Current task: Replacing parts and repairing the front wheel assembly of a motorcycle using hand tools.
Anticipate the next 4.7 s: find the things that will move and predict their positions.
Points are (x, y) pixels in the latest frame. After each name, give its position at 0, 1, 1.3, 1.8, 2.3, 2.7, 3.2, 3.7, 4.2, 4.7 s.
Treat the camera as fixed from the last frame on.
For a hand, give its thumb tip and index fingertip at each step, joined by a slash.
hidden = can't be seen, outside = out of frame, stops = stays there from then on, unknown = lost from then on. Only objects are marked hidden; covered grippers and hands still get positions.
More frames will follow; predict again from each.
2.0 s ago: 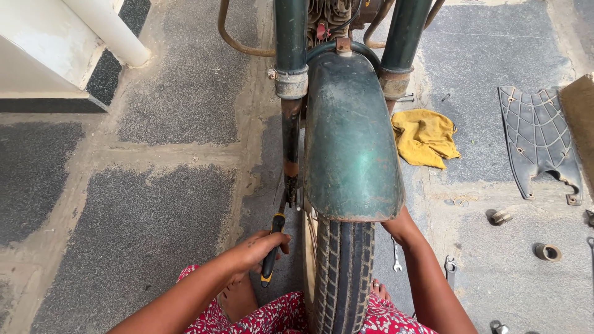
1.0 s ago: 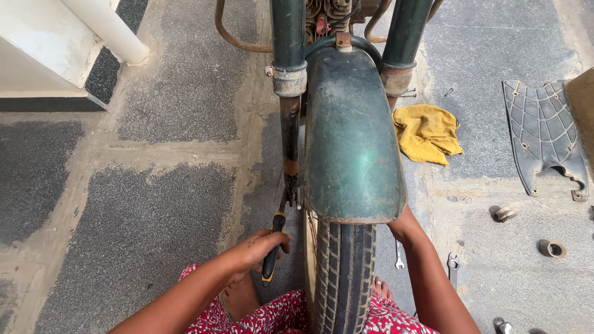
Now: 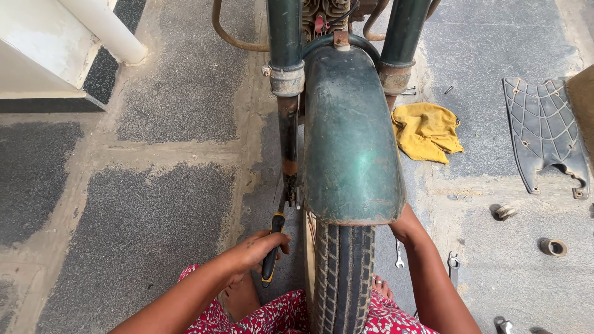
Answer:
yellow and black pliers: (275, 238) (274, 238) (275, 239) (274, 240) (266, 242) (253, 249) (248, 253) (234, 271) (230, 270) (246, 261)
left hand: (285, 237)/(285, 253) (286, 238)/(285, 253) (286, 238)/(285, 253) (285, 240)/(284, 252) (279, 237)/(278, 253) (273, 233)/(270, 250) (273, 238)/(271, 253) (256, 266)/(253, 279) (249, 269)/(240, 283) (255, 275)/(238, 283)
right hand: (375, 202)/(372, 195) (375, 199)/(376, 184) (382, 204)/(384, 198) (394, 253)/(391, 246) (397, 257)/(401, 256) (429, 258)/(426, 256) (463, 259)/(455, 250) (459, 258)/(451, 250) (467, 270)/(461, 259) (478, 276)/(466, 270)

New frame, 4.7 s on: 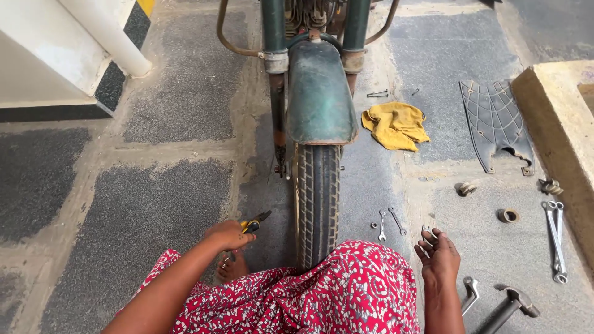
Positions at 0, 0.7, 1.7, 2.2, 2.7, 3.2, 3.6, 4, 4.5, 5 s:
yellow and black pliers: (247, 225) (263, 226) (271, 240) (275, 247) (255, 260) hidden hidden hidden hidden hidden
claw hammer: (502, 314) (502, 314) (502, 314) (502, 314) (486, 333) (485, 289) (406, 225) (358, 208) (356, 210) (367, 209)
left hand: (255, 240)/(239, 248) (270, 237)/(255, 235) (269, 251)/(264, 251) (287, 263)/(270, 263) (257, 221)/(252, 220) (318, 220)/(273, 182) (318, 221)/(276, 177) stops
right hand: (443, 234)/(433, 231) (441, 251)/(435, 248) (444, 282)/(441, 281) (432, 279)/(429, 278) outside (467, 299)/(455, 311) (411, 247)/(398, 257) (367, 245)/(362, 260) (368, 249)/(363, 265) (372, 249)/(363, 263)

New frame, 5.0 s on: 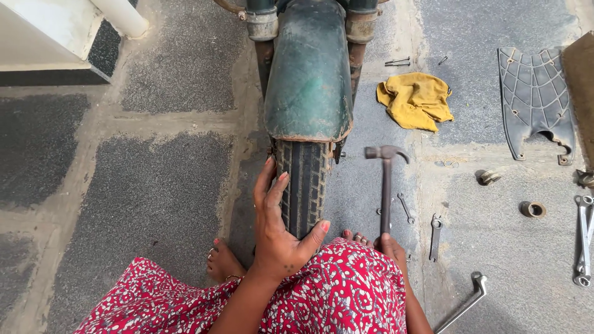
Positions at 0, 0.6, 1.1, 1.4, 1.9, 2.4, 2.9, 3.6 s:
claw hammer: (386, 197) (376, 199) (390, 196) (373, 200) (367, 196) stops
right hand: (388, 233)/(377, 247) (383, 235)/(374, 248) (389, 233)/(377, 243) (382, 234)/(372, 246) (375, 232)/(366, 245) stops

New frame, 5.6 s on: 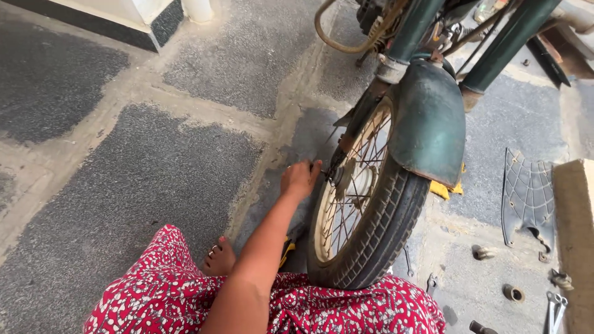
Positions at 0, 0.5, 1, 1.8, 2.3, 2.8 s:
left hand: (320, 162)/(310, 173) (317, 163)/(308, 171) (435, 262)/(417, 197) (432, 262)/(431, 204) (440, 268)/(441, 220) (443, 271)/(437, 225)

